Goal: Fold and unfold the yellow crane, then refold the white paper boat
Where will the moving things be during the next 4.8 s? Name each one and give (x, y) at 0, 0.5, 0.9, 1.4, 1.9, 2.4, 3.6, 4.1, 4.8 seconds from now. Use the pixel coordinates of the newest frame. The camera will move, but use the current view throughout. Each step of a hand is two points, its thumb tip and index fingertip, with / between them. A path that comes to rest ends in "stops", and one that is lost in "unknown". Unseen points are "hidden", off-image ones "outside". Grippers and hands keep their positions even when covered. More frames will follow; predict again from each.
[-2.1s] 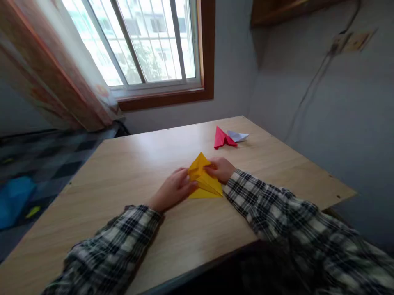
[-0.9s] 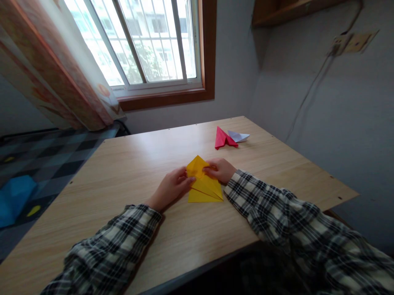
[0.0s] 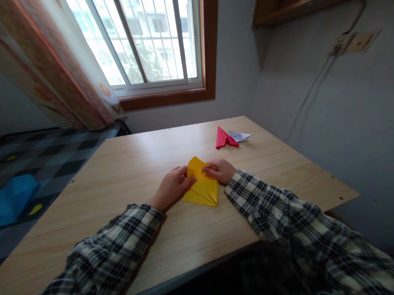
yellow origami paper: (201, 184) (201, 184) (201, 183) (201, 181) (202, 178) (202, 179) (201, 181) (201, 185) (203, 194)
left hand: (194, 178)/(192, 178) (195, 180)/(190, 182) (194, 178)/(189, 182) (191, 176)/(193, 167) (191, 178)/(193, 164) (191, 178)/(194, 165) (189, 177)/(193, 165) (191, 177)/(194, 168) (192, 175)/(191, 181)
right hand: (202, 169)/(204, 175) (202, 170)/(204, 175) (203, 168)/(209, 174) (205, 168)/(210, 173) (209, 167)/(209, 171) (206, 162)/(208, 168) (205, 171)/(205, 172) (203, 173)/(208, 176) (200, 177)/(208, 180)

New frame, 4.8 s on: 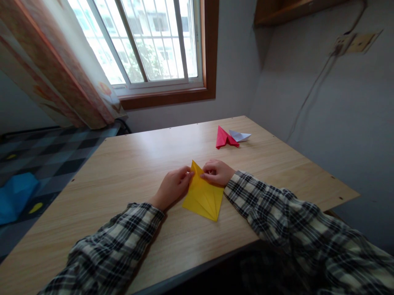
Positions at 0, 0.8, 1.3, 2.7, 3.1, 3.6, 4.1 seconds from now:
yellow origami paper: (203, 193) (204, 199) (204, 200) (202, 193) (205, 182) (205, 180) (200, 177)
left hand: (192, 175)/(191, 180) (198, 179)/(192, 189) (200, 183)/(197, 190) (190, 172)/(189, 176) (198, 180)/(201, 173) (203, 187)/(200, 172) (201, 184)/(196, 169)
right hand: (200, 176)/(208, 179) (200, 176)/(208, 180) (199, 177)/(204, 180) (199, 179)/(206, 180) (204, 168)/(210, 172) (206, 168)/(203, 167) (201, 177)/(199, 166)

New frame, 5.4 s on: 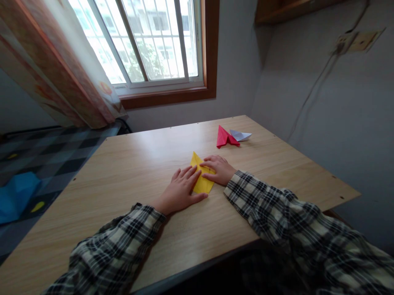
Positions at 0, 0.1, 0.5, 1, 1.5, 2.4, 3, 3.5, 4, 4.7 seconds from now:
yellow origami paper: (201, 175) (201, 175) (204, 178) (208, 183) (209, 184) (207, 177) (197, 174) (195, 169) (195, 171) (196, 173)
left hand: (207, 196)/(202, 173) (207, 197)/(203, 173) (207, 198)/(205, 174) (206, 208)/(211, 182) (205, 211)/(213, 184) (197, 192)/(210, 183) (190, 179)/(195, 180) (197, 180)/(197, 176) (196, 180)/(196, 178) (196, 178)/(195, 180)
right hand: (201, 175)/(200, 165) (202, 174)/(200, 165) (206, 167)/(201, 164) (208, 165)/(204, 161) (210, 163)/(208, 157) (213, 161)/(210, 154) (203, 174)/(198, 169) (203, 178)/(198, 172) (202, 176)/(200, 173) (202, 174)/(204, 174)

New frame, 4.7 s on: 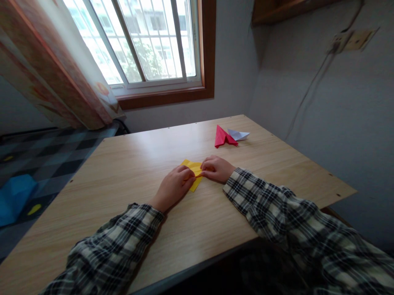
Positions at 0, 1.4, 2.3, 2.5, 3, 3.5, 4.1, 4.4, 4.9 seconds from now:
left hand: (194, 178)/(194, 180) (192, 179)/(199, 178) (193, 180)/(198, 179) (193, 179)/(199, 178) (192, 178)/(196, 179) (192, 178)/(197, 173) (193, 180)/(198, 175) (194, 180)/(198, 174) (193, 178)/(197, 172)
right hand: (200, 174)/(202, 174) (201, 173)/(197, 167) (201, 172)/(197, 164) (201, 173)/(197, 165) (203, 171)/(199, 171) (203, 169)/(200, 170) (203, 172)/(200, 173) (202, 172)/(199, 174) (201, 173)/(195, 172)

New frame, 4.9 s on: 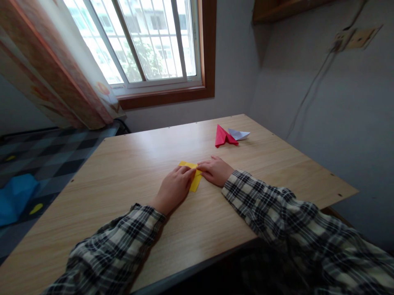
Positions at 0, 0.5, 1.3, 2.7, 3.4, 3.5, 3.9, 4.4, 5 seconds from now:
left hand: (193, 177)/(197, 172) (195, 178)/(198, 174) (193, 177)/(196, 175) (189, 169)/(188, 164) (191, 171)/(190, 164) (193, 172)/(191, 165) (196, 175)/(195, 167) (185, 164)/(198, 166) (194, 169)/(198, 166)
right hand: (202, 173)/(195, 171) (202, 173)/(198, 171) (198, 172)/(197, 170) (195, 171)/(196, 173) (197, 169)/(196, 168) (197, 169)/(195, 167) (198, 169)/(195, 163) (198, 168)/(195, 162) (199, 164)/(196, 164)

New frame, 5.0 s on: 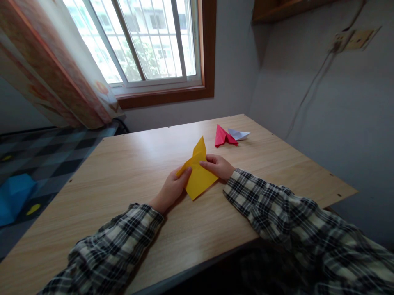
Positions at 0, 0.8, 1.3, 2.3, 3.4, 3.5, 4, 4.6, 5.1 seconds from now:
left hand: (194, 169)/(198, 166) (197, 173)/(199, 176) (194, 178)/(197, 161) (202, 184)/(196, 170) (203, 188)/(198, 171) (203, 188)/(198, 172) (203, 188)/(199, 172) (199, 185)/(202, 174) (202, 189)/(201, 174)
right hand: (199, 163)/(195, 163) (199, 162)/(198, 167) (200, 168)/(211, 172) (204, 167)/(209, 168) (213, 161)/(206, 163) (214, 164)/(206, 165) (213, 168)/(206, 169) (215, 170)/(207, 173) (212, 171)/(205, 172)

